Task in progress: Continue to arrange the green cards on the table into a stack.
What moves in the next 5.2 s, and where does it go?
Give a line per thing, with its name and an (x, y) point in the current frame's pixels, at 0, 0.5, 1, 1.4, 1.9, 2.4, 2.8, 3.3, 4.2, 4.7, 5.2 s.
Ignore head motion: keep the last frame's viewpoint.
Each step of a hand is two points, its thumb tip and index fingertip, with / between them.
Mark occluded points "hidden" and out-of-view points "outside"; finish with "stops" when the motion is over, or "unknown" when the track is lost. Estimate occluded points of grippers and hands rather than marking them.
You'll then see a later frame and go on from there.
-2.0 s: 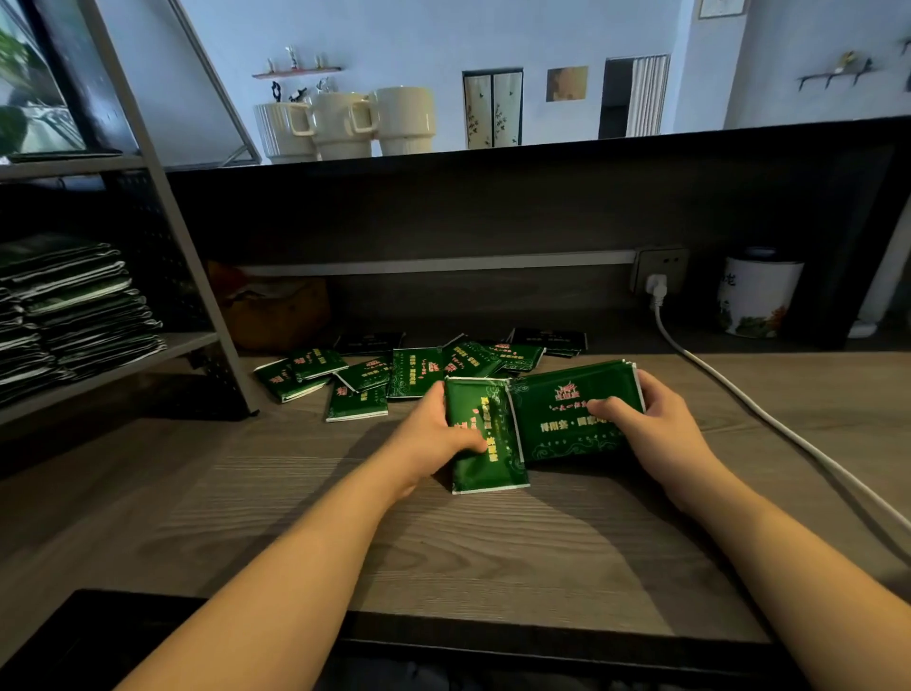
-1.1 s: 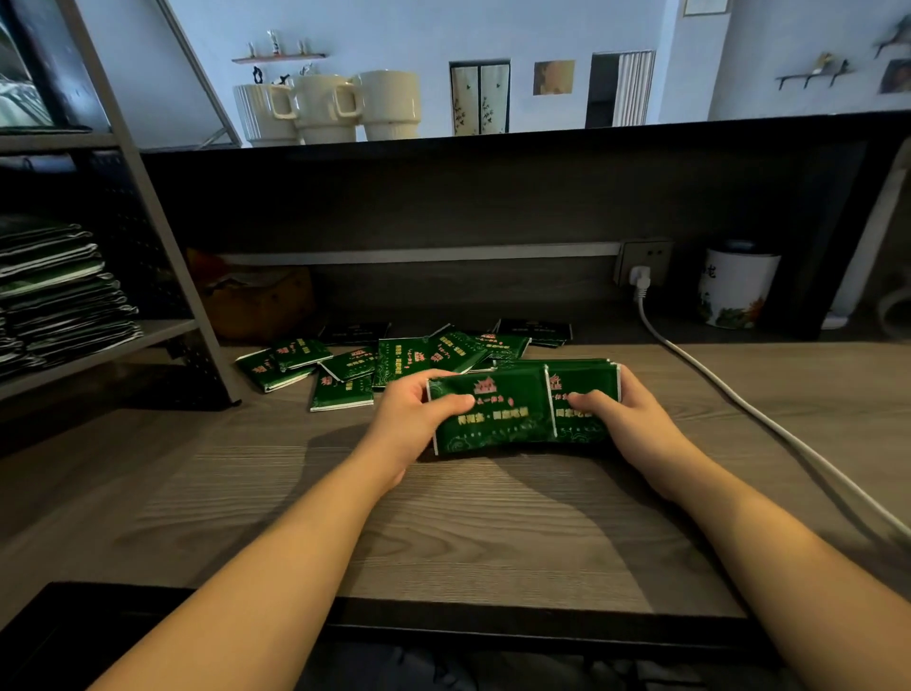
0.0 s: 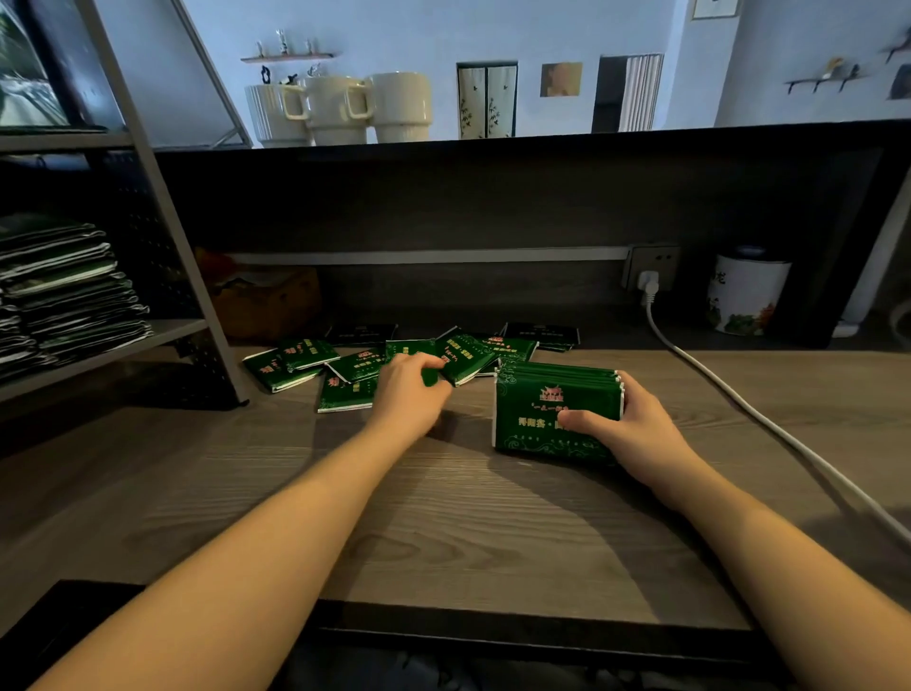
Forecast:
stack of green packets: (558, 412) (556, 401) (577, 388) (579, 388) (592, 388) (572, 401) (536, 417) (520, 412) (530, 419) stops
green packet: (411, 356) (430, 356) (457, 349) (427, 316) (458, 383) (484, 395) (503, 406) hidden hidden hidden hidden
green packet: (463, 355) (463, 355) (474, 346) (457, 320) (512, 411) (535, 421) (525, 435) (529, 438) (576, 372) (565, 402) (550, 421)
left hand: (444, 379)/(441, 360) (478, 374)/(441, 346) (476, 366)/(463, 342) (428, 332)/(424, 338) (470, 400)/(464, 383) (486, 403)/(477, 393) (508, 437)/(499, 406) (515, 443)/(485, 389) (507, 430)/(489, 388) (502, 429)/(489, 389) (534, 428)/(484, 376)
right hand: (560, 417)/(572, 384) (557, 408)/(573, 373) (577, 391)/(597, 362) (583, 385)/(602, 360) (590, 383)/(606, 368) (556, 422)/(575, 380) (548, 438)/(550, 386) (556, 430)/(586, 416) (632, 362)/(625, 368) (590, 406)/(602, 367) (564, 442)/(584, 399)

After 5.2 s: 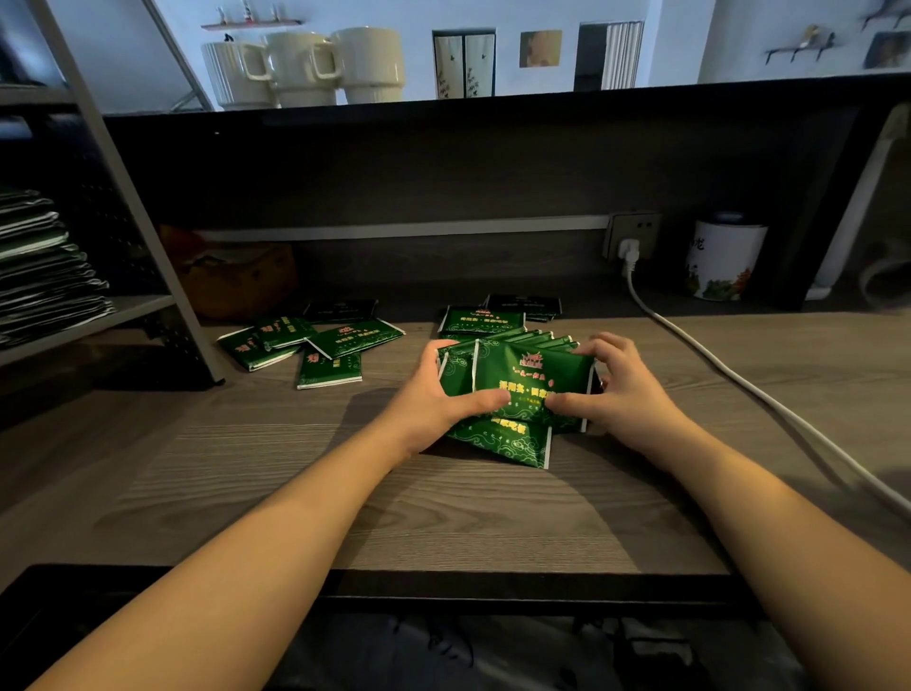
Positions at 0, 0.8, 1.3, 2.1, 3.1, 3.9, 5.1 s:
stack of green packets: (515, 385) (520, 381) (509, 376) (510, 391) (567, 365) (579, 355) (560, 366)
green packet: (532, 385) (522, 390) (510, 382) (510, 406) hidden hidden hidden
green packet: (481, 321) (481, 321) (481, 321) (481, 321) (481, 321) (493, 313) (501, 370)
green packet: hidden hidden hidden hidden (472, 341) (472, 341) (459, 360)
left hand: (516, 393)/(466, 346) (505, 424)/(481, 332) (483, 411)/(470, 340) (481, 415)/(475, 355) (474, 313)/(445, 340) (479, 327)/(434, 303) (490, 387)/(466, 362)
right hand: (547, 408)/(566, 365) (531, 426)/(548, 331) (519, 414)/(550, 323) (518, 424)/(531, 360) (567, 387)/(587, 339) (571, 374)/(604, 335) (550, 378)/(578, 340)

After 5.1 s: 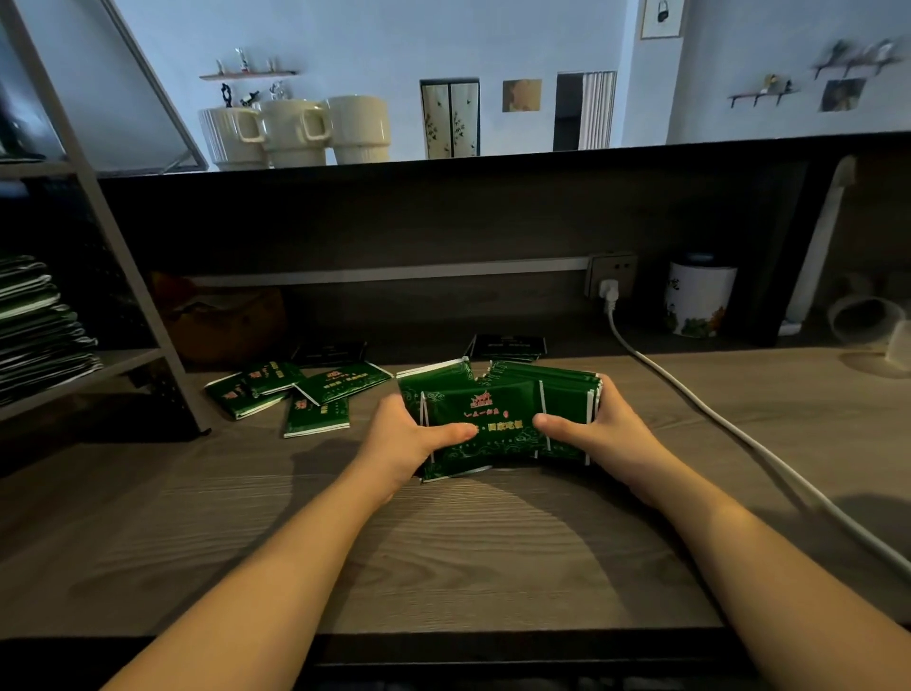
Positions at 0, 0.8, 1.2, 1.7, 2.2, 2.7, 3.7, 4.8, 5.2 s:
stack of green packets: (544, 410) (541, 411) (540, 409) (539, 410) (510, 426) (503, 435) (596, 380) (556, 393) (536, 408)
green packet: (484, 420) (505, 414) (508, 413) hidden hidden hidden hidden hidden hidden
green packet: (444, 406) (397, 369) (400, 358) (479, 426) (506, 443) hidden hidden hidden hidden
green packet: (507, 346) (507, 346) (507, 346) (507, 346) (507, 346) (507, 346) (511, 347) (472, 393) (490, 430)
left hand: (475, 433)/(451, 407) (372, 370)/(367, 366) (378, 382)/(389, 359) (466, 432)/(442, 409) (497, 444)/(468, 378) (485, 472)/(476, 410) (496, 335)/(470, 342) (454, 397)/(444, 382) (484, 428)/(455, 420)
right hand: (534, 423)/(560, 383) (539, 414)/(570, 385) (538, 412)/(572, 383) (531, 422)/(563, 380) (517, 458)/(531, 392) (512, 476)/(522, 402) (600, 397)/(607, 359) (554, 409)/(570, 374) (546, 442)/(558, 385)

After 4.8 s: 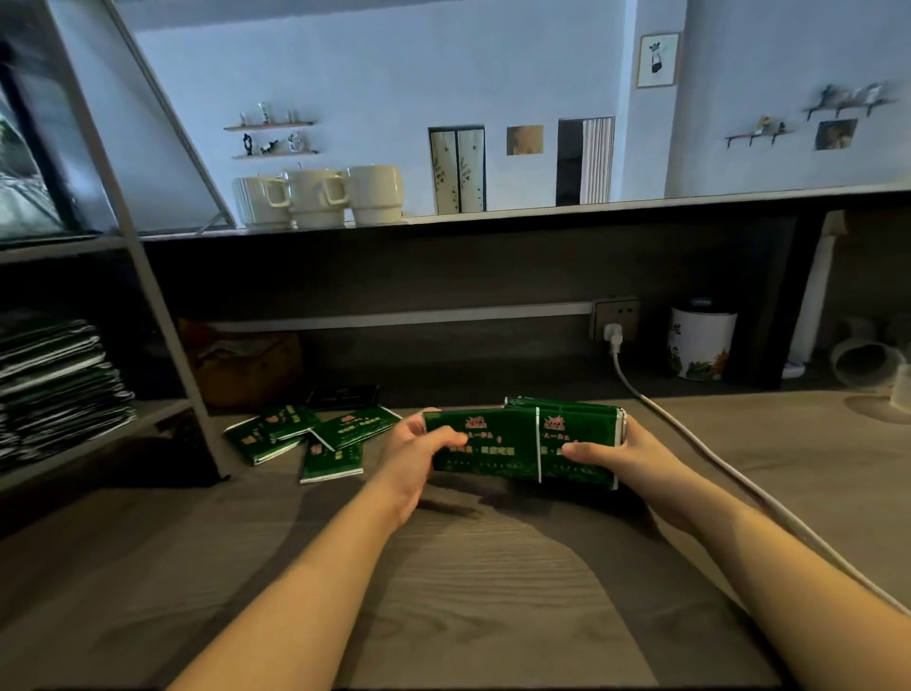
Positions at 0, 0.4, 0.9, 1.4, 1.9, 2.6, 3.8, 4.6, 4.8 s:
stack of green packets: (562, 442) (543, 457) (531, 466) (521, 479) (519, 481) (529, 472) (534, 464) stops
green packet: (481, 442) (498, 479) (511, 485) hidden hidden hidden hidden hidden hidden
green packet: (354, 427) (354, 427) (354, 427) (354, 427) (365, 426) (409, 466) (500, 481) (522, 482) hidden
green packet: (332, 460) (332, 460) (332, 460) (332, 460) (344, 467) (362, 476) (447, 455) (456, 466) (464, 474)
left hand: (464, 446)/(454, 431) (493, 476)/(464, 469) (524, 480)/(477, 419) (536, 485)/(487, 436) (366, 432)/(349, 424) (392, 461)/(342, 451) (478, 474)/(449, 451) (438, 474)/(446, 458) (444, 482)/(444, 462)
right hand: (560, 459)/(576, 422) (553, 492)/(564, 434) (544, 499)/(552, 435) (521, 518)/(539, 435) (526, 503)/(536, 445) (532, 490)/(546, 437) (537, 488)/(558, 424) (536, 479)/(564, 428) (535, 479)/(562, 429)

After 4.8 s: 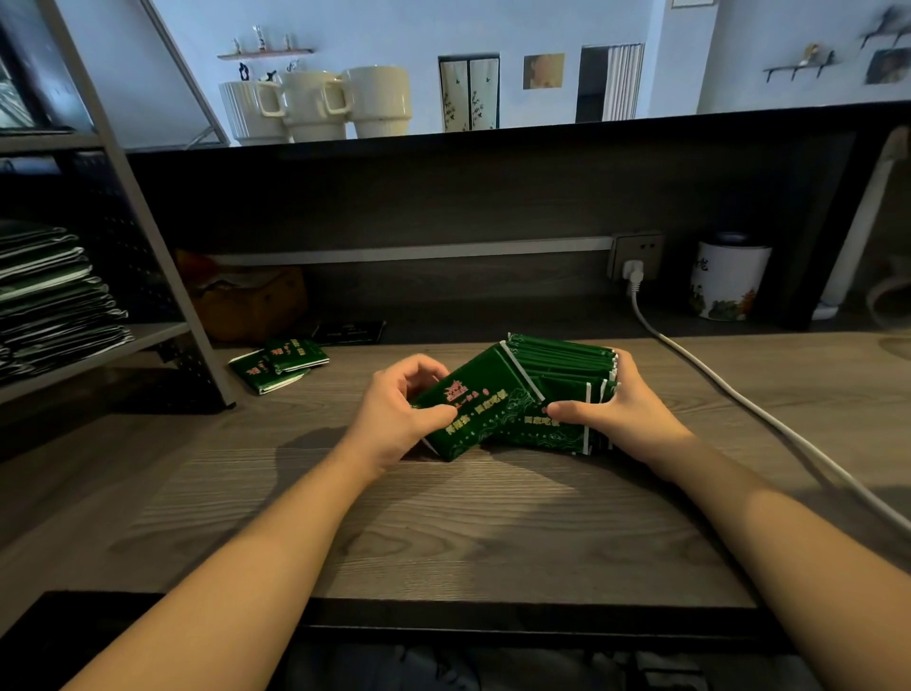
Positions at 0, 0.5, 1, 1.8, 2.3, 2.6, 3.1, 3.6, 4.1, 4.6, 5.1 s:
stack of green packets: (552, 395) (541, 398) (524, 402) (525, 412) (507, 431) (501, 409) (448, 384) (455, 383) (465, 380) (478, 375) (464, 382)
green packet: (475, 400) (486, 418) (517, 425) hidden hidden hidden hidden hidden hidden hidden hidden
green packet: (296, 355) (296, 355) (296, 355) (296, 355) (296, 355) (296, 355) (296, 355) (320, 364) (325, 363) (358, 337) (428, 404)
left hand: (454, 410)/(455, 388) (489, 416)/(450, 379) (509, 432)/(488, 374) (508, 453)/(489, 371) (487, 466)/(479, 375) (371, 362)/(365, 359) (329, 378)/(315, 363) (335, 386)/(324, 397) (345, 375)/(309, 384) (336, 365)/(340, 346) (420, 409)/(397, 396)
right hand: (548, 408)/(579, 361) (550, 420)/(571, 359) (535, 441)/(553, 363) (534, 450)/(539, 374) (523, 470)/(523, 386) (507, 438)/(517, 370) (448, 406)/(473, 350) (455, 405)/(478, 350) (465, 400)/(490, 348) (477, 396)/(504, 346) (476, 416)/(490, 349)

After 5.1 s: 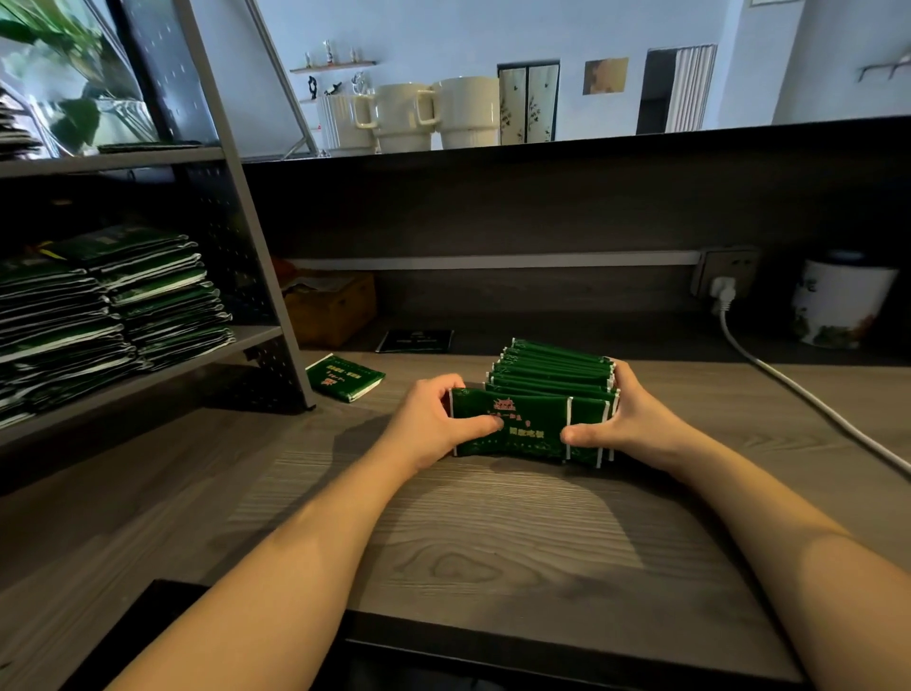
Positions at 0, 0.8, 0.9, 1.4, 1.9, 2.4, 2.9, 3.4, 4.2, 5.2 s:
stack of green packets: (549, 402) (522, 413) (524, 415) (521, 417) (540, 403) (550, 399) (543, 395) (540, 388) (547, 393) (554, 397)
green packet: (343, 378) (343, 378) (343, 378) (343, 378) (363, 376) (392, 370) (415, 348) (425, 351) (429, 353) (501, 425)
green packet: (416, 341) (416, 341) (416, 341) (416, 341) (416, 341) (416, 341) (416, 341) (437, 335) (445, 336) (497, 380)
left hand: (503, 427)/(477, 412) (509, 444)/(493, 366) (517, 447)/(493, 363) (506, 394)/(482, 362) (401, 385)/(386, 391) (397, 385)/(381, 380) (400, 345)/(402, 336) (410, 345)/(386, 338) (419, 354)/(396, 340) (471, 403)/(462, 379)
right hand: (564, 440)/(576, 368) (539, 454)/(546, 377) (542, 452)/(548, 378) (536, 453)/(549, 379) (549, 428)/(569, 367) (557, 421)/(581, 362) (547, 419)/(570, 355) (548, 414)/(564, 349) (555, 419)/(572, 352) (560, 429)/(580, 361)

